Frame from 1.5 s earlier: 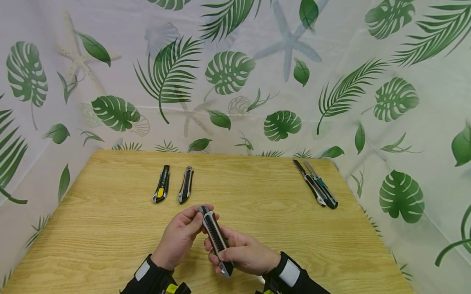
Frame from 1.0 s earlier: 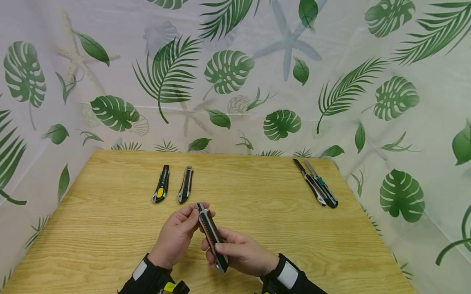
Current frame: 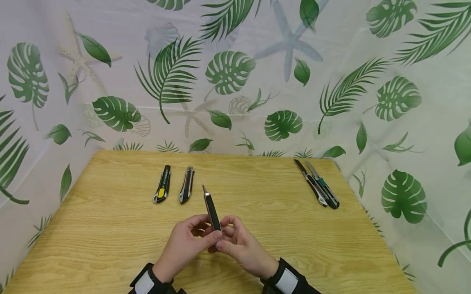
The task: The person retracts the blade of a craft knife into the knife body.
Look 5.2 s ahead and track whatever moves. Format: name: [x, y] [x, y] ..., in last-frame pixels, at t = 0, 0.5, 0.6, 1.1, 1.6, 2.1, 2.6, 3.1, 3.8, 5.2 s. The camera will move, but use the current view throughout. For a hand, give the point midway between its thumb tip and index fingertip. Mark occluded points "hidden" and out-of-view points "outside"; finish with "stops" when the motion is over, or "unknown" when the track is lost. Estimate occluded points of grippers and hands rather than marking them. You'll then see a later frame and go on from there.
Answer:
black and silver craft knife: [213, 214] [212, 197] [212, 191] [216, 184] [211, 181] [210, 181] [207, 187] stops
black and silver craft knife: [315, 189] [315, 189] [315, 189] [315, 189] [315, 189] [315, 189] [315, 189] [315, 189] [309, 181] [301, 185]
left hand: [228, 217] [226, 199] [225, 194] [226, 192] [223, 189] [222, 189] [220, 204] [217, 225] stops
right hand: [227, 225] [228, 230] [229, 233] [231, 235] [230, 236] [230, 236] [231, 236] [252, 214] [316, 177] [303, 183]

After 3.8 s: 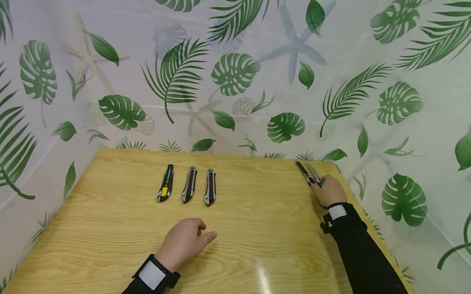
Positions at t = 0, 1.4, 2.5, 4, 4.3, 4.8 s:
black and silver craft knife: [311, 183] [302, 186] [234, 214] [231, 241] stops
left hand: [220, 224] [220, 224] [224, 194] [229, 209] stops
right hand: [317, 178] [305, 185] [242, 213] [235, 228] stops

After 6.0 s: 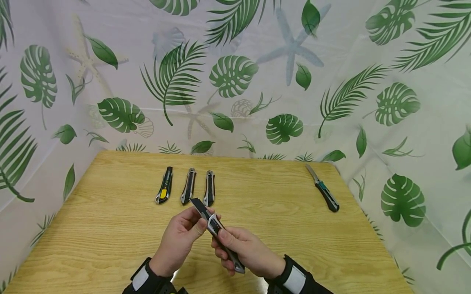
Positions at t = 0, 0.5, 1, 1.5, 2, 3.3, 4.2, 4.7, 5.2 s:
black and silver craft knife: [224, 241] [220, 243] [217, 246] [218, 248] [217, 243] [247, 188] [231, 187] stops
left hand: [220, 207] [217, 207] [216, 208] [216, 209] [216, 207] [224, 217] stops
right hand: [226, 232] [223, 233] [219, 235] [219, 239] [220, 238] [250, 189] [237, 187] [236, 187] [265, 186]

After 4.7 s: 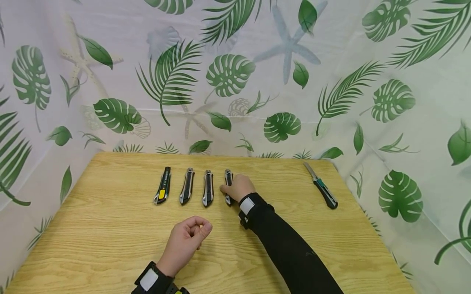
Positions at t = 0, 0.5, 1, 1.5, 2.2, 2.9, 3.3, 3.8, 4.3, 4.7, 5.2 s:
teal and black craft knife: [324, 192] [324, 192] [324, 192] [322, 187] [322, 188] [298, 184] [258, 193] [235, 219] [228, 228] [228, 245] [229, 250]
left hand: [221, 218] [220, 219] [224, 223] [226, 227] [227, 227] [226, 223] [225, 210] [223, 201] [220, 205] [224, 213] [224, 215]
right hand: [235, 187] [263, 185] [319, 178] [323, 182] [323, 186] [297, 179] [258, 188] [236, 212] [232, 221] [228, 241] [225, 235]

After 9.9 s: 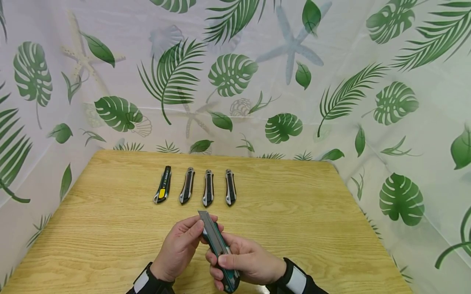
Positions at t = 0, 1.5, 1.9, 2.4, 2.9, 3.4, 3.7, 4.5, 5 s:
teal and black craft knife: [220, 253] [222, 235] [225, 235] [248, 209] [278, 174] [276, 177] [271, 180] [262, 186] [254, 187]
right hand: [220, 238] [226, 229] [229, 230] [251, 204] [279, 173] [277, 178] [273, 182] [266, 189] [259, 190]

